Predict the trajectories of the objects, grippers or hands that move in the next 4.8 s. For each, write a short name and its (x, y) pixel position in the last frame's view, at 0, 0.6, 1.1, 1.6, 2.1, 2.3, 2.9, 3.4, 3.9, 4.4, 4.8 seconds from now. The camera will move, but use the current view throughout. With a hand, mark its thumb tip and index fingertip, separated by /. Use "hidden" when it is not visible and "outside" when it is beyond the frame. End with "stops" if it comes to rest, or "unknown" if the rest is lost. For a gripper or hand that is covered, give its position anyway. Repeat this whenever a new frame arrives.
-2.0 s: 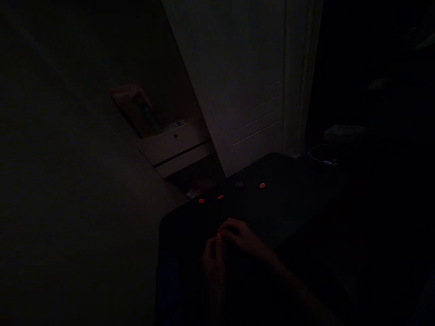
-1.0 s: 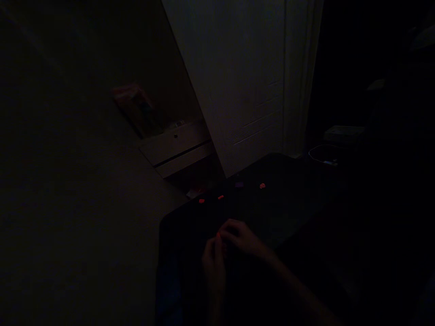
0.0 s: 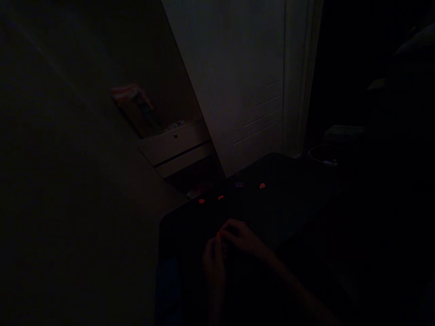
left hand: (219, 236)/(224, 245) (218, 237)/(223, 245) (219, 238)/(225, 246) (219, 237)/(219, 237) (220, 238)/(221, 243) (220, 238)/(221, 244) (218, 237)/(221, 244) (218, 237)/(217, 232) (222, 239)/(221, 232) (220, 238)/(212, 229) (220, 238)/(214, 229)

